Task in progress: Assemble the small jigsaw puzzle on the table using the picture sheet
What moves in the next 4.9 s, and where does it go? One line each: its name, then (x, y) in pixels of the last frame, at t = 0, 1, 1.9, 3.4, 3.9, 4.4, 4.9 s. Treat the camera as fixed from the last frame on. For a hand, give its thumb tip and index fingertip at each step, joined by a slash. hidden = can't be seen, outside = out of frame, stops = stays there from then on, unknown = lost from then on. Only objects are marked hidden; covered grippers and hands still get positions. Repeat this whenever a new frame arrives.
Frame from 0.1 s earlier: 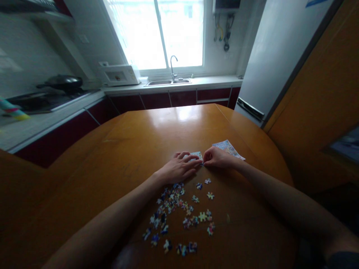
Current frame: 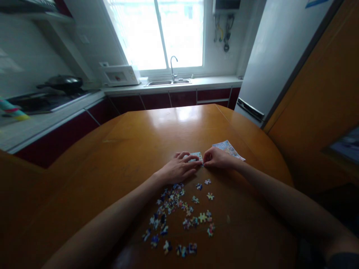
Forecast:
right hand: (206, 165)/(205, 166) (205, 165)/(205, 165) (206, 165)/(206, 165) (212, 212)/(210, 216) (211, 219)/(211, 216) (207, 213)/(206, 214) (201, 166)/(199, 169)

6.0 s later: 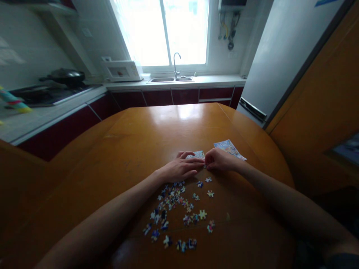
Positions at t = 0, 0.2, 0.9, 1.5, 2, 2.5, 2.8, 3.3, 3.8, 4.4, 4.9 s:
left hand: (198, 173)/(206, 165) (197, 173)/(207, 166) (197, 173)/(206, 167) (197, 171)/(206, 164) (186, 161)/(188, 153) (186, 158)/(187, 155) (184, 155)/(187, 152) (184, 155)/(187, 154) (184, 155)/(187, 155) (186, 157)/(188, 159) (187, 158)/(188, 160)
right hand: (208, 168)/(207, 167) (209, 168)/(208, 167) (208, 167)/(208, 167) (210, 160)/(208, 163) (209, 168)/(202, 157) (207, 164)/(202, 157) (206, 160)/(197, 159) (212, 157)/(209, 159) (208, 159)/(203, 161) (212, 159)/(210, 162) (212, 159)/(210, 162)

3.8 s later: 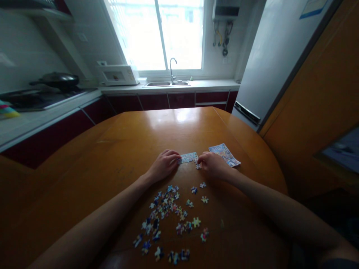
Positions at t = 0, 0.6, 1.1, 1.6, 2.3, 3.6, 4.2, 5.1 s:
small mottled colorful jigsaw piece: (188, 226) (188, 226) (188, 226) (188, 226) (188, 226) (193, 187) (200, 169) (201, 171)
left hand: (179, 161)/(182, 160) (181, 163)/(183, 164) (182, 164)/(183, 165) (183, 163)/(184, 165) (183, 165)/(184, 167) (186, 168)/(189, 168) (194, 177)/(203, 174) (194, 178)/(202, 174)
right hand: (203, 164)/(198, 166) (207, 163)/(206, 167) (207, 163)/(206, 167) (206, 163)/(206, 168) (207, 164)/(207, 168) (197, 189)/(197, 189) (202, 169)/(202, 171) (205, 170)/(203, 169)

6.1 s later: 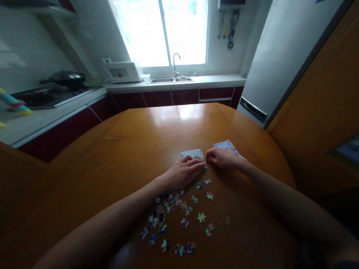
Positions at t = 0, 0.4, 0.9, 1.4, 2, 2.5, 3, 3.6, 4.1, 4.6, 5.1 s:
small pale lilac jigsaw piece: (208, 182) (208, 182) (208, 182) (208, 182) (208, 182) (208, 182) (208, 182) (207, 182) (206, 170) stops
left hand: (199, 174)/(207, 167) (195, 165)/(200, 160) (188, 155)/(191, 156) (188, 156)/(191, 156) (188, 156)/(191, 156) (188, 156)/(191, 157) (188, 156)/(191, 157) (189, 157)/(191, 159) (195, 168)/(199, 169) (197, 176)/(206, 171) (198, 177)/(206, 173)
right hand: (211, 159)/(207, 163) (212, 158)/(207, 162) (208, 162)/(207, 164) (207, 164)/(206, 167) (212, 158)/(210, 161) (212, 158)/(210, 161) (212, 158)/(211, 161) (212, 184)/(210, 183) (212, 171)/(209, 172) stops

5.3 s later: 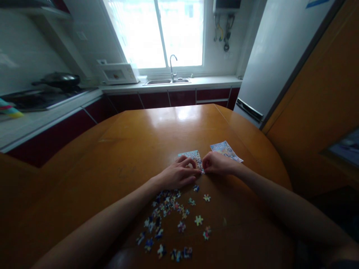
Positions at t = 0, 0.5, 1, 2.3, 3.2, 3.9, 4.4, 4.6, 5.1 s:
left hand: (195, 179)/(204, 173) (195, 178)/(203, 173) (191, 167)/(195, 168) (187, 161)/(188, 167) (189, 163)/(190, 168) (191, 166)/(191, 171) (191, 166)/(189, 174) stops
right hand: (208, 171)/(206, 172) (205, 172)/(203, 174) (205, 164)/(203, 164) (205, 162)/(206, 167) stops

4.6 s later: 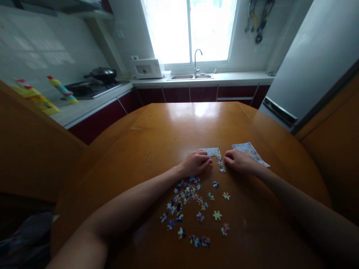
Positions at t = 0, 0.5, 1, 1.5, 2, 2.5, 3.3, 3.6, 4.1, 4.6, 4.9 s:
left hand: (212, 161)/(208, 168) (212, 162)/(207, 168) (212, 162)/(208, 168) (207, 153)/(207, 160) (191, 180)/(191, 175) (193, 176)/(193, 173) (194, 177)/(191, 170) (195, 173)/(191, 169) (195, 174)/(191, 169) (199, 173)/(193, 170) (197, 175)/(191, 169)

